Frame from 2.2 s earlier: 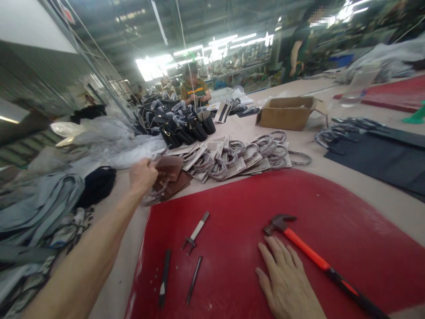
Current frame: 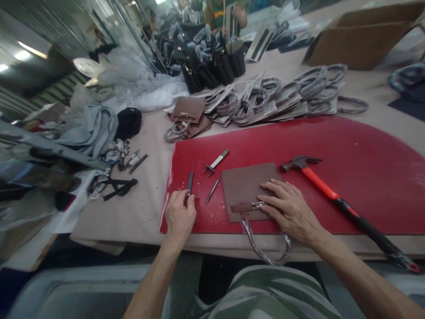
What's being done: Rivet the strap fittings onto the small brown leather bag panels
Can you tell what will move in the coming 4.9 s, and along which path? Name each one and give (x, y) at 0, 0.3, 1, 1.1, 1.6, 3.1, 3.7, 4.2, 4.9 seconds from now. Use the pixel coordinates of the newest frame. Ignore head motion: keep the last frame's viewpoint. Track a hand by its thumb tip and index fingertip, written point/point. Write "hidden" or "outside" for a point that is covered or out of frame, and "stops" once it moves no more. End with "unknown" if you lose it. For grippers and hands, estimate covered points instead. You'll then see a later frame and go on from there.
small brown leather bag panel with handle: (251, 191) (251, 191) (251, 191) (251, 191) (251, 191) (251, 191) (253, 205) (256, 209) (255, 213)
silver two-pronged punch: (216, 162) (216, 162) (216, 162) (216, 162) (216, 162) (222, 163) (217, 199) (213, 205) (207, 213)
thin round metal punch: (212, 191) (212, 191) (215, 189) (214, 189) (191, 181) hidden (198, 179) stops
left hand: (191, 195)/(191, 192) (190, 190)/(190, 190) (213, 193)/(211, 195) (212, 193)/(211, 195) (192, 180)/(191, 184) (225, 171)/(220, 173) (229, 207)/(229, 203) (224, 210)/(225, 206) (220, 219)/(220, 214)
right hand: (265, 205)/(258, 198) (264, 204)/(257, 198) (264, 205)/(257, 198) (264, 205)/(257, 198) (265, 203)/(258, 197) (264, 205)/(257, 198) (288, 234)/(269, 216) (288, 268)/(278, 268) (238, 250)/(234, 228)

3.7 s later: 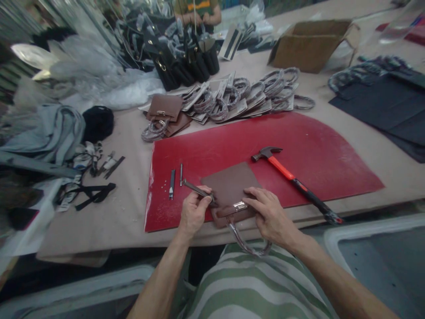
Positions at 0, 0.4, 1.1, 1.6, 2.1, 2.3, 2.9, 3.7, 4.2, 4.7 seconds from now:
small brown leather bag panel with handle: (231, 192) (235, 196) (232, 198) (229, 198) (227, 205) (229, 201) (227, 199) (226, 200) (226, 203) (226, 207)
silver two-pronged punch: (199, 191) (195, 197) (190, 203) (182, 211) (186, 210) (185, 209) (182, 214) (185, 216) (185, 215) (183, 212)
left hand: (209, 196)/(210, 193) (205, 200)/(206, 197) (201, 208)/(202, 203) (195, 217)/(196, 211) (199, 217)/(200, 212) (196, 215)/(198, 209) (193, 217)/(194, 213) (196, 223)/(198, 217) (197, 223)/(198, 218) (196, 218)/(197, 214)
right hand: (259, 212)/(243, 200) (261, 240)/(254, 241) (217, 230)/(214, 214) (219, 238)/(213, 217) (216, 227)/(211, 213) (216, 227)/(212, 212) (217, 230)/(212, 213) (217, 231)/(212, 218) (214, 231)/(211, 217) (212, 241)/(212, 247)

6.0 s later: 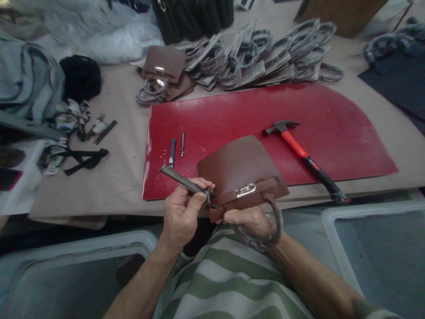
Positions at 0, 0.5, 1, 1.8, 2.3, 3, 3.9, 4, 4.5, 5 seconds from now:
small brown leather bag panel with handle: (241, 175) (245, 173) (246, 166) (248, 156) (248, 156) (248, 156) (246, 152) (249, 153) (258, 160) (247, 164)
claw hammer with orange and black handle: (305, 156) (305, 156) (305, 156) (308, 157) (325, 152) (327, 166) (312, 161) stops
silver two-pronged punch: (188, 183) (196, 179) (216, 154) (224, 167) (228, 165) (228, 166) (228, 170) (235, 182) (211, 168) (234, 160)
left hand: (203, 193)/(205, 188) (209, 188)/(212, 183) (222, 164)/(226, 160) (229, 172)/(232, 169) (229, 172)/(233, 167) (229, 172)/(233, 169) (233, 175)/(236, 171) (233, 178)/(238, 175) (228, 171)/(227, 165) (251, 169)/(249, 162)

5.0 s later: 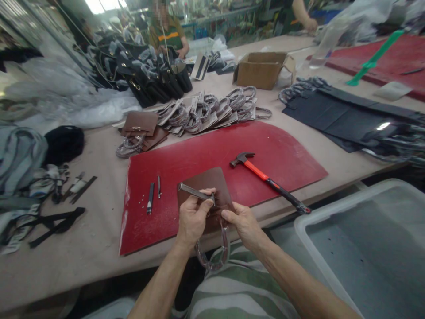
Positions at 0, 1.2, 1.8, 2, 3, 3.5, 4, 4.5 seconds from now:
small brown leather bag panel with handle: (207, 195) (203, 194) (201, 199) (201, 198) (197, 202) (201, 205) (199, 205) (193, 196)
silver two-pronged punch: (197, 193) (197, 191) (194, 187) (195, 188) (195, 189) (195, 191) (199, 194) (205, 188)
left hand: (211, 198)/(211, 192) (209, 195)/(209, 194) (205, 191)/(208, 192) (205, 193)/(208, 192) (206, 195)/(209, 193) (208, 196)/(210, 195) (208, 200)/(211, 195) (210, 193)/(213, 190)
right hand: (222, 212)/(221, 214) (221, 211)/(220, 217) (218, 215)/(215, 217) (219, 214)/(215, 215) (217, 219)/(211, 214) (220, 221)/(218, 224) (220, 217)/(219, 222) (219, 211)/(216, 211)

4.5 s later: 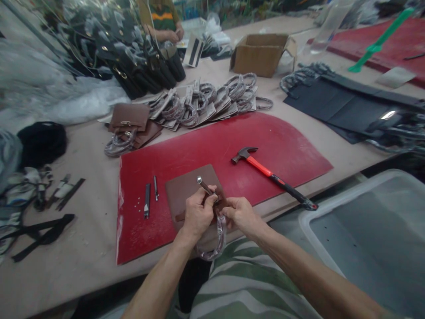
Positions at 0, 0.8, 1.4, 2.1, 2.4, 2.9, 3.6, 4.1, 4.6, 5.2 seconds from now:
small brown leather bag panel with handle: (194, 197) (194, 197) (194, 197) (194, 197) (194, 197) (199, 196) stops
claw hammer with orange and black handle: (271, 175) (270, 179) (278, 193) (273, 177) (268, 174) stops
silver two-pronged punch: (207, 189) (214, 193) (217, 192) (220, 194) (219, 195) (173, 182) (162, 198) (160, 203) stops
left hand: (213, 194)/(216, 190) (218, 200)/(221, 194) (218, 199)/(222, 197) (219, 200)/(222, 198) (219, 200)/(223, 195) (186, 183)/(188, 183) (159, 208)/(156, 210) (194, 218)/(196, 218) (183, 225)/(195, 222) (155, 208)/(159, 202)
right hand: (223, 212)/(219, 213) (268, 181)/(268, 178) (274, 192)/(289, 203) (267, 176)/(274, 184) (236, 193)/(235, 186) (225, 218)/(223, 211) (231, 212)/(230, 206) (229, 202)/(224, 201) (232, 202)/(231, 206) (218, 214)/(212, 194)

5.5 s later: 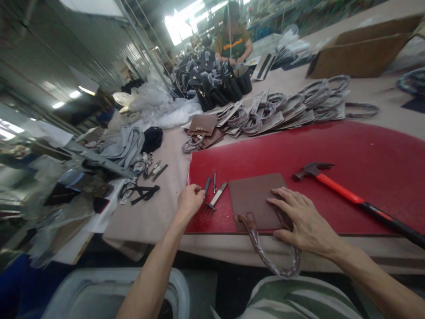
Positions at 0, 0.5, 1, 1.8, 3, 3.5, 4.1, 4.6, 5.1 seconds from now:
claw hammer with orange and black handle: (362, 202) (362, 202) (362, 202) (362, 202) (362, 202) (362, 202) (362, 202) (362, 217) (366, 241)
flat dark metal chisel punch: (206, 189) (206, 188) (206, 190) (241, 204) (249, 214) (254, 214) (257, 214) stops
left hand: (203, 190)/(202, 191) (205, 193)/(202, 195) (210, 193)/(204, 195) (247, 210)/(244, 204) (252, 218)/(252, 213) (258, 217)/(262, 213) stops
right hand: (278, 228)/(268, 201) (277, 230)/(270, 199) (277, 234)/(271, 201) (275, 234)/(271, 201) (275, 234)/(270, 201) (275, 234)/(271, 202) (300, 210)/(302, 191) (346, 218)/(350, 217) (351, 235)/(369, 257)

